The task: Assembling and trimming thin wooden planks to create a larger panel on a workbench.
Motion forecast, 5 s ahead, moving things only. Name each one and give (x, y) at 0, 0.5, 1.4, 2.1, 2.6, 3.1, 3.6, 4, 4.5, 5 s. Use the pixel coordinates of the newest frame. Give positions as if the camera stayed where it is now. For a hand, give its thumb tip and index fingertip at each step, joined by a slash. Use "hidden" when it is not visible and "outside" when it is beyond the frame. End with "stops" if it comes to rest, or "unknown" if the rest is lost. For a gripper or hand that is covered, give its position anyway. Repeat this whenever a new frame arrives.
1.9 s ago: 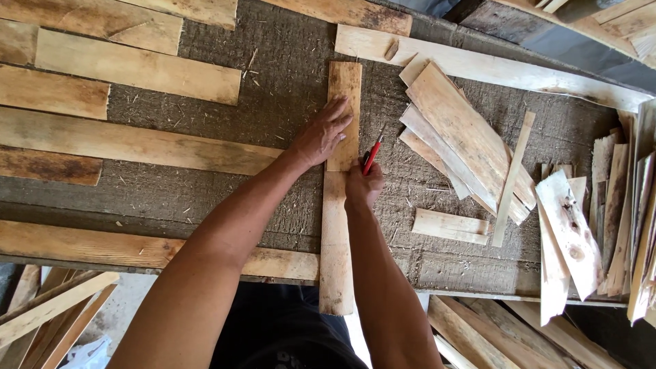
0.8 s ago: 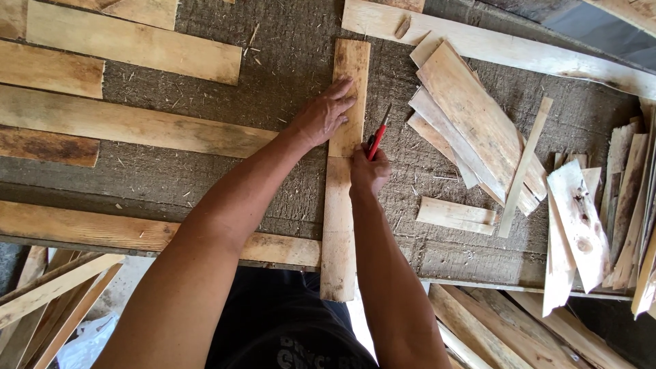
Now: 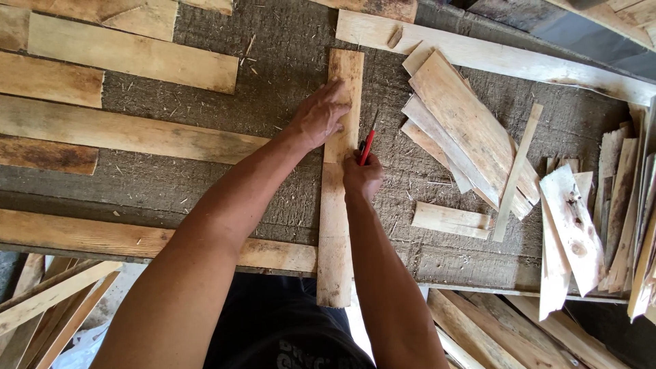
red utility knife: (367, 146) (384, 140) (361, 87) (359, 89) (365, 80) (364, 86) (363, 96) (363, 107) (362, 122) (363, 141)
left hand: (340, 128)/(346, 107) (346, 117)/(350, 98) (338, 146)/(351, 87) (345, 144)/(351, 87) (339, 147)/(350, 87) (342, 152)/(350, 90) (341, 147)/(349, 91) (341, 146)/(350, 88) (340, 145)/(353, 88) (340, 147)/(355, 97)
right hand: (348, 158)/(357, 153) (372, 145)/(370, 146) (367, 100)/(371, 71) (360, 99)/(368, 71) (375, 89)/(367, 66) (372, 95)/(365, 71) (373, 109)/(364, 85) (373, 119)/(364, 95) (371, 133)/(364, 109) (371, 149)/(364, 129)

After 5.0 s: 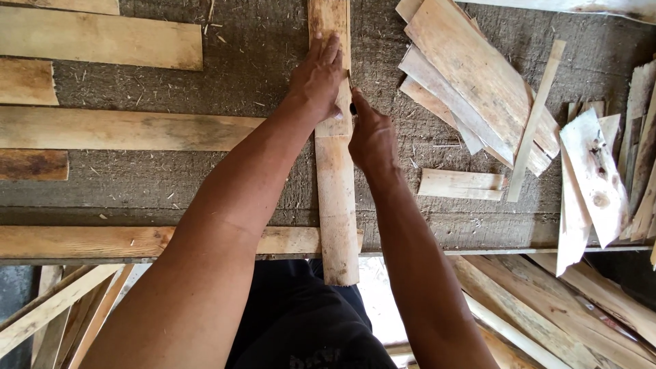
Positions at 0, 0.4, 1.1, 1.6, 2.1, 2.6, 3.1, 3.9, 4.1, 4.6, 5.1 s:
red utility knife: (353, 105) (352, 124) (353, 149) (360, 157) (357, 125) (353, 130) (353, 137) (353, 151) (352, 156) (356, 156) (370, 183)
left hand: (329, 114)/(340, 52) (314, 90)/(338, 42) (333, 114)/(338, 40) (333, 114)/(337, 37) (330, 115)/(355, 56) (336, 111)/(355, 56) (319, 101)/(351, 51) (326, 108)/(352, 52) (329, 111)/(351, 51) (328, 110)/(351, 51) (338, 113)/(344, 39)
right hand: (363, 114)/(353, 91) (360, 135)/(352, 110) (361, 160)/(356, 134) (369, 168)/(364, 147) (361, 135)/(359, 112) (362, 141)/(359, 119) (360, 149)/(357, 126) (359, 162)/(356, 139) (358, 167)/(357, 144) (366, 166)/(359, 145) (332, 213)/(358, 186)

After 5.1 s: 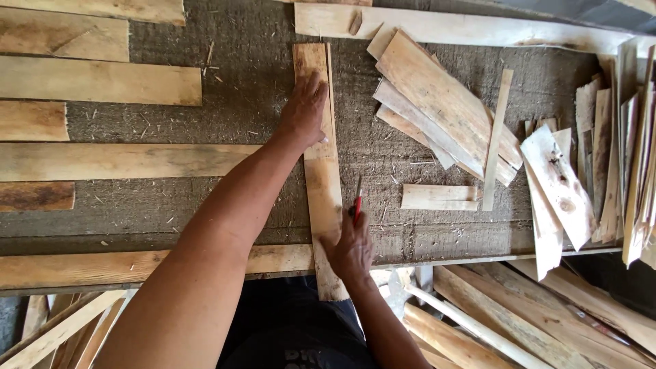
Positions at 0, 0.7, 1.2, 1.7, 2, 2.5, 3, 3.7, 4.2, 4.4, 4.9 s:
red utility knife: (357, 204) (360, 205) (367, 158) (357, 118) (350, 129) (348, 135) (343, 138) (347, 134) stops
short wooden plank with a dark-stained end: (314, 99) (319, 95) (275, 86) (282, 117) (308, 110) (317, 114) (314, 122) (316, 119) stops
long wooden plank: (322, 173) (328, 181) (329, 112) (315, 75) (312, 55) stops
left hand: (323, 143)/(324, 80) (333, 125)/(295, 83) (303, 127)/(243, 93) (306, 160)/(268, 132) (321, 148)/(300, 119) (309, 134)/(305, 124) (294, 136)/(294, 126) (300, 135)/(299, 131) (301, 133)/(298, 130) (302, 132)/(298, 130) (302, 109)/(291, 92)
right hand: (323, 235)/(345, 208) (313, 241)/(350, 207) (322, 199)/(359, 169) (311, 150)/(347, 120) (338, 153)/(334, 136) (320, 162)/(332, 137) (312, 179)/(331, 134) (321, 172)/(334, 136) (326, 166)/(331, 133) stops

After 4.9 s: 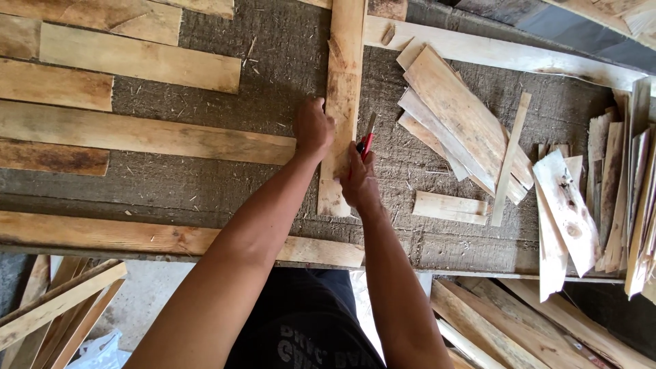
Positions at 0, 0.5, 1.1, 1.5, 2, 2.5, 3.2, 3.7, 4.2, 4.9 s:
red utility knife: (366, 142) (364, 143) (374, 139) (362, 110) (359, 109) (360, 104) (360, 113) (361, 128) (361, 140) (362, 155)
left hand: (328, 117)/(320, 100) (341, 93)/(337, 98) (337, 131)/(334, 124) (335, 137)/(332, 126) (339, 145)/(336, 126) (337, 150)/(336, 132) (341, 150)/(331, 130) (339, 150)/(329, 141) (340, 155)/(331, 138) (346, 158)/(342, 135)
right hand: (348, 173)/(353, 142) (351, 179)/(352, 143) (359, 167)/(361, 145) (357, 131)/(369, 95) (357, 130)/(365, 97) (367, 114)/(361, 91) (368, 123)/(361, 102) (368, 136)/(363, 116) (368, 150)/(364, 129) (369, 166)/(364, 144)

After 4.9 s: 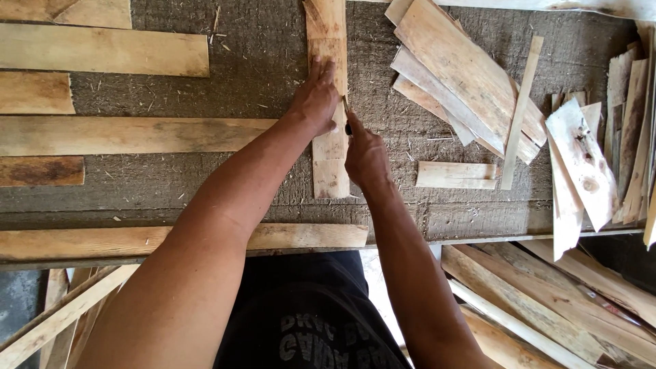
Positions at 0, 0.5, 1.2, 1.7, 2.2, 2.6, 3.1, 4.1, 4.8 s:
red utility knife: (348, 124) (347, 139) (347, 158) (349, 171) (350, 183) (350, 184) (362, 115) (348, 65) (345, 60)
left hand: (332, 128)/(326, 102) (328, 123)/(315, 101) (328, 133)/(309, 103) (329, 126)/(315, 108) (331, 128)/(321, 101) (326, 144)/(308, 112) (325, 148)/(306, 107) (331, 143)/(322, 65) (336, 142)/(323, 61)
right hand: (357, 135)/(350, 111) (357, 150)/(349, 126) (355, 171)/(349, 146) (357, 185)/(353, 161) (360, 198)/(353, 168) (363, 197)/(353, 173) (368, 128)/(362, 108) (351, 78)/(354, 50) (353, 72)/(353, 44)

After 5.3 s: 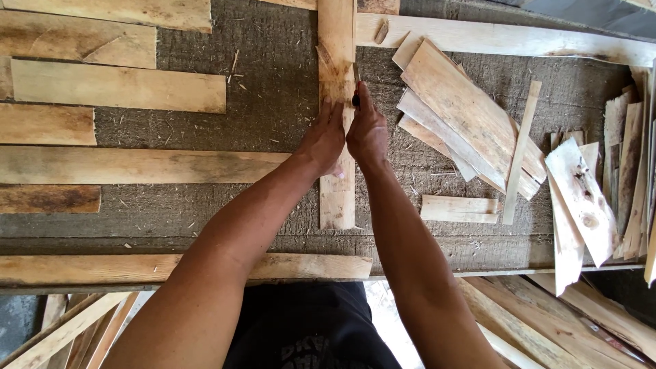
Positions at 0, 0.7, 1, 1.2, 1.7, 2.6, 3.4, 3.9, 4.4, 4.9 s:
red utility knife: (357, 96) (353, 101) (352, 104) (350, 106) (354, 135) (374, 215) (370, 151) (376, 188) (370, 190) (368, 192)
short wooden plank with a dark-stained end: (337, 134) (335, 134) (334, 134) (333, 134) (335, 136) (340, 142) (333, 127) (339, 163) stops
left hand: (338, 176)/(333, 115) (337, 176)/(337, 114) (335, 175)/(333, 112) (334, 176)/(335, 109) (334, 175)/(324, 142) (337, 181)/(337, 123) (322, 175)/(318, 163) (328, 199)/(323, 189) stops
right hand: (362, 107)/(363, 82) (360, 108)/(357, 87) (360, 112)/(356, 90) (360, 116)/(354, 94) (364, 144)/(357, 121) (371, 231)/(362, 211) (351, 170)/(354, 162) (354, 206)/(359, 199) (337, 216)/(359, 196) (332, 224)/(357, 196)

